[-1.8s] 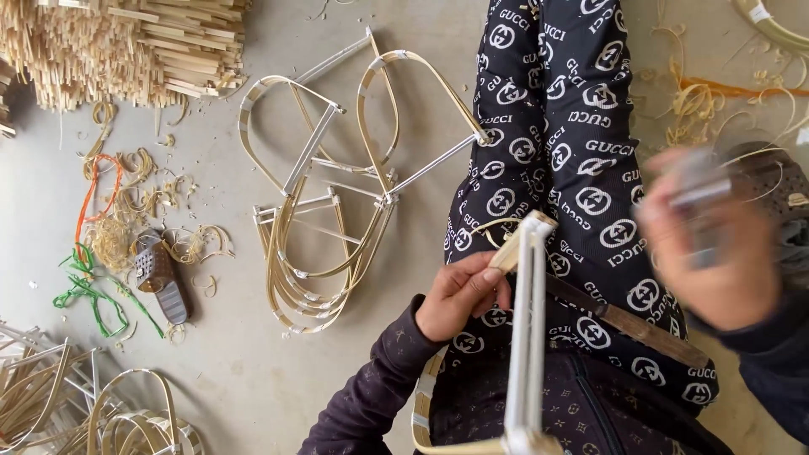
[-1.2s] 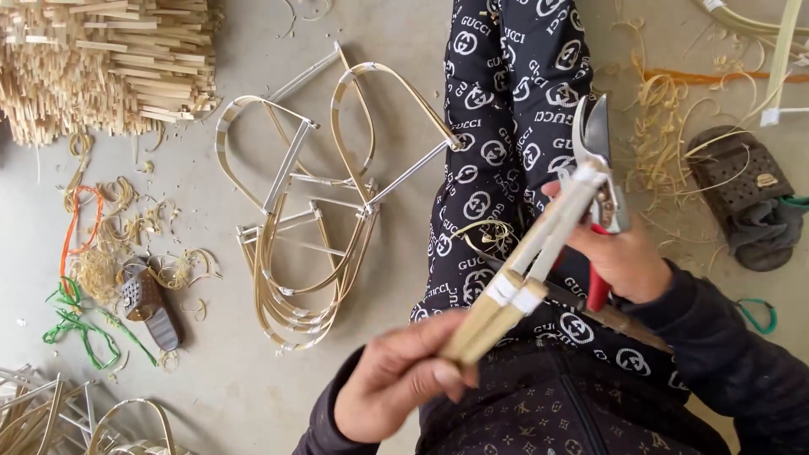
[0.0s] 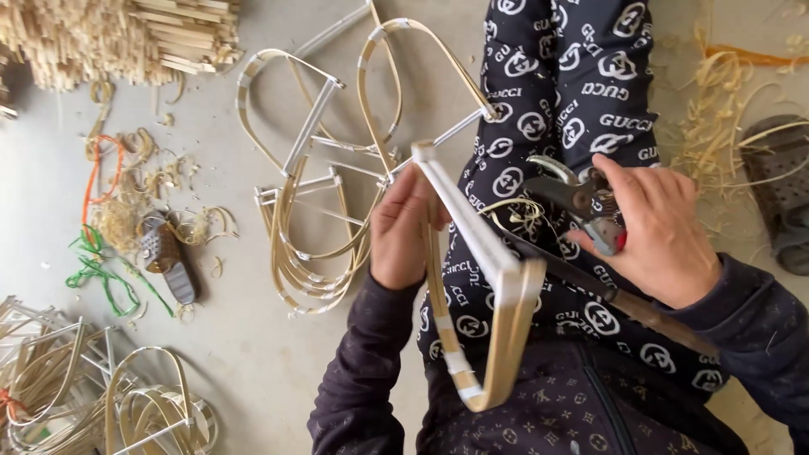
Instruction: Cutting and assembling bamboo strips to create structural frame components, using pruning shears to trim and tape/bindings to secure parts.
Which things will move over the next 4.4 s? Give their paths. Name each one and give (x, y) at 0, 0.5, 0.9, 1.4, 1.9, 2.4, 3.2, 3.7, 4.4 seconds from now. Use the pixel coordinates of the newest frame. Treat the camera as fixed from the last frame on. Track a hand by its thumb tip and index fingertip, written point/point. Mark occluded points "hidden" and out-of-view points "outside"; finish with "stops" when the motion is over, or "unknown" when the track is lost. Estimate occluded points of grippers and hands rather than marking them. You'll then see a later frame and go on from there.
red-handled pruning shears: (584, 205) (569, 200) (574, 188) stops
wooden-handled knife: (613, 297) (613, 297) (613, 297) (613, 297) (535, 242) (595, 268) (552, 272) (599, 274) (527, 346)
U-shaped bamboo frame with white crossbar: (474, 272) (516, 159) (679, 227) (630, 251) (431, 182) (508, 235) (556, 332) (606, 342) (638, 340)
left hand: (419, 189)/(431, 163) (370, 166)/(372, 117) (490, 207)/(531, 215) (538, 228)/(558, 218) (448, 210)/(460, 189) (476, 240)/(493, 223) (470, 294)/(494, 294) (489, 281)/(504, 289) (501, 295)/(524, 300)
right hand: (576, 234)/(596, 157) (608, 232)/(598, 185) outside outside (580, 280)/(576, 251) (596, 278)/(583, 246) (571, 288)/(548, 259) (615, 272)/(597, 246) (537, 342)/(515, 295)

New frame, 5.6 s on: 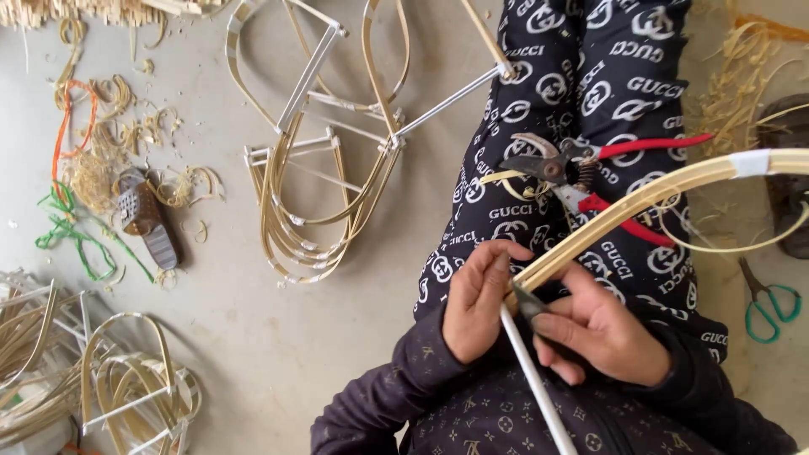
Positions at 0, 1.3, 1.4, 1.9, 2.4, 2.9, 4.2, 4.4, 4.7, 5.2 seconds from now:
wooden-handled knife: (536, 313) (547, 338) (565, 318) (552, 333) (558, 325) (540, 288) (544, 296) (662, 365) (549, 258) (679, 160)
U-shaped bamboo frame with white crossbar: (657, 278) (639, 356) (617, 356) (628, 358) (569, 374) (523, 343) (501, 323) (502, 320) (482, 279) (384, 221)
left hand: (502, 259)/(526, 259) (493, 328)/(509, 337) (474, 333)/(490, 341) (482, 329)/(500, 339) (437, 364)/(451, 375) (479, 310)/(502, 296) (508, 292)/(522, 264) (507, 287)/(522, 255) (506, 266)/(512, 280) (494, 226)/(522, 191)
right hand: (544, 322)/(526, 266) (555, 340)/(537, 321) (560, 341)/(545, 325) (558, 333)/(538, 312) (567, 338)/(545, 320) (556, 298)/(548, 287) (546, 303)/(545, 243) (559, 284)/(537, 260) (551, 278)/(540, 228) (630, 97)/(656, 48)

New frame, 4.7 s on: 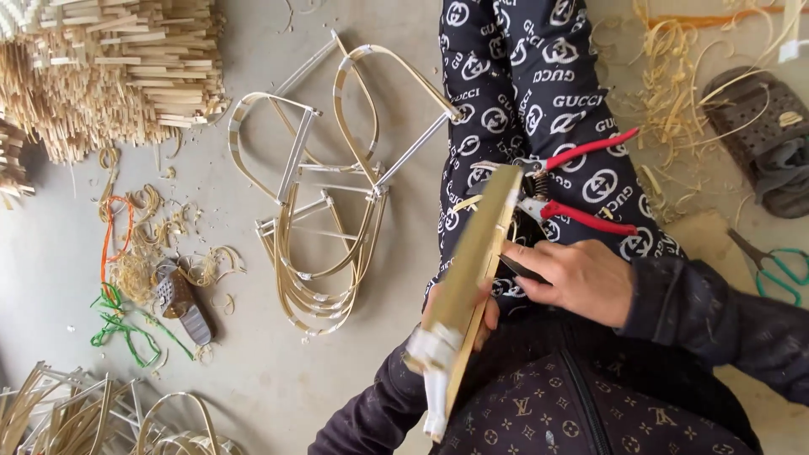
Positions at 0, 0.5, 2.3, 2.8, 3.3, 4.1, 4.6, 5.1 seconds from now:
red-handled pruning shears: (544, 186) (544, 186) (544, 186) (544, 186) (532, 211) (591, 205) (556, 249) (556, 253)
wooden-handled knife: (525, 269) (593, 167) (574, 312) stops
U-shaped bamboo frame with white crossbar: (465, 297) (360, 254) hidden hidden hidden hidden hidden hidden
U-shaped bamboo frame with white crossbar: (389, 111) (389, 111) (389, 111) (390, 111) (358, 196) (465, 331) (470, 353) (466, 352)
left hand: (483, 281)/(494, 295) (455, 244)/(475, 210) (353, 203)/(354, 196) (349, 172)/(336, 132) (309, 124)/(294, 94) (466, 238)/(485, 213) (484, 254)/(506, 231) (499, 259)/(520, 239)
right hand: (522, 285)/(502, 241) (533, 121)/(541, 82) (597, 96)/(577, 82) (502, 192)/(487, 165) (552, 239)/(530, 177) (578, 234)/(566, 176) (573, 282)/(539, 199) (559, 270)/(551, 219)

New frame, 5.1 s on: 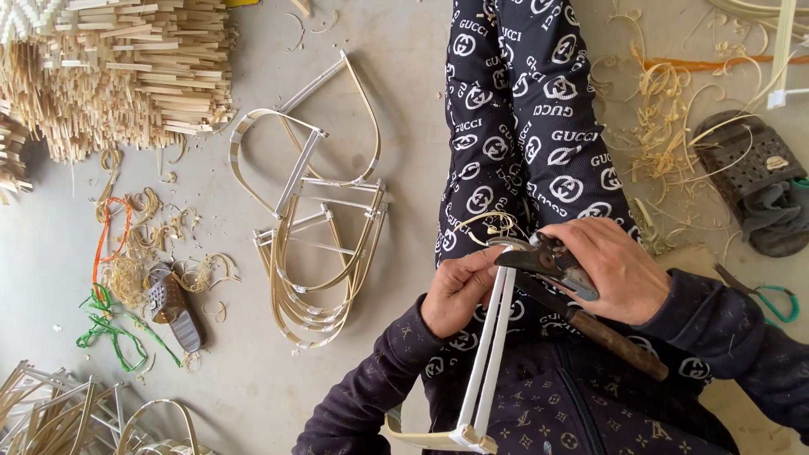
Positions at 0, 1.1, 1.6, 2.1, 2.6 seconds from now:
red-handled pruning shears: (551, 263) (552, 190) (552, 285) (740, 216) (585, 255)
U-shaped bamboo frame with white crossbar: (461, 360) (461, 284) (485, 266) (485, 362) (486, 373)
left hand: (496, 267)/(517, 249) (428, 281)/(463, 248) (478, 217)/(460, 181) (485, 265)/(503, 248) (478, 282)/(491, 262)
right hand: (554, 280)/(546, 230) (517, 227)/(507, 215) (524, 332)/(507, 312) (633, 226)/(650, 193) (590, 263)/(579, 214)

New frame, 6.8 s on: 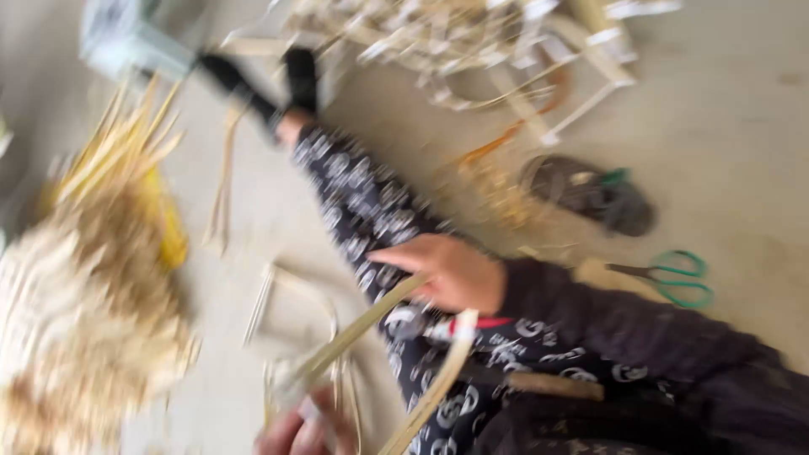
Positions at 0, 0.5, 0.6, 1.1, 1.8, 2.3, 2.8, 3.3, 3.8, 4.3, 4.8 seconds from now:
red-handled pruning shears: (445, 329) (445, 329) (445, 329) (445, 329) (445, 329) (425, 311) (441, 275) (462, 271) (456, 340) (453, 333) (433, 297)
U-shaped bamboo frame with white crossbar: (373, 367) (369, 283) (383, 270) (352, 307) (357, 413) (400, 414) (417, 447) (428, 454) outside outside outside
left hand: (322, 430)/(325, 399) (343, 442)/(300, 377) (365, 428)/(341, 382) (295, 356)/(273, 324) (324, 339)/(333, 311) (360, 343)/(371, 316) (375, 365)/(382, 339) (391, 368)/(400, 345) (398, 372)/(400, 341) (404, 369)/(405, 338) (385, 364)/(390, 337)
right hand: (411, 295)/(377, 254) (411, 238)/(396, 249) (413, 241)/(398, 253) (450, 348)/(420, 338) (439, 427)/(394, 378) (430, 345)/(394, 305) (438, 293)/(406, 263) (452, 296)/(421, 259) (481, 361)/(418, 310) (471, 349)/(426, 307) (440, 308)/(428, 289)

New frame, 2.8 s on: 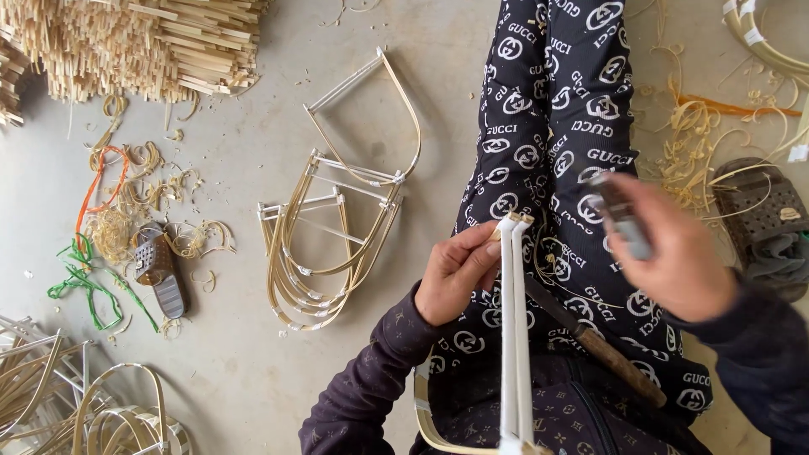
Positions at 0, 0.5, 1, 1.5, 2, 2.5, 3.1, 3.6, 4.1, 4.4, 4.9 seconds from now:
red-handled pruning shears: (619, 215) (667, 231) (581, 283) (577, 274) (570, 226) (637, 187) (620, 218) (603, 249) (575, 210) stops
U-shaped bamboo frame with white crossbar: (487, 341) (498, 355) (503, 359) (505, 364) (487, 360) (531, 258) (513, 307) (497, 343) (371, 271) (472, 230) (628, 211)
left hand: (496, 247)/(515, 229) (512, 262)/(532, 248) (517, 271)/(537, 244) (517, 270)/(536, 245) (504, 253)/(527, 234) (462, 332)/(469, 246) (551, 219)/(569, 195) (518, 241)/(532, 212) (405, 182)/(403, 153) (397, 182)/(379, 148) (539, 321)/(553, 277)
right hand: (611, 231)/(613, 176) (637, 246)/(659, 187) (593, 318)/(584, 232) (584, 299)/(583, 234) (570, 241)/(576, 216) (592, 228)/(579, 194) (585, 255)/(583, 212) (615, 270)/(614, 205) (578, 291)/(569, 215) (583, 350)/(562, 271) (636, 226)/(624, 198)

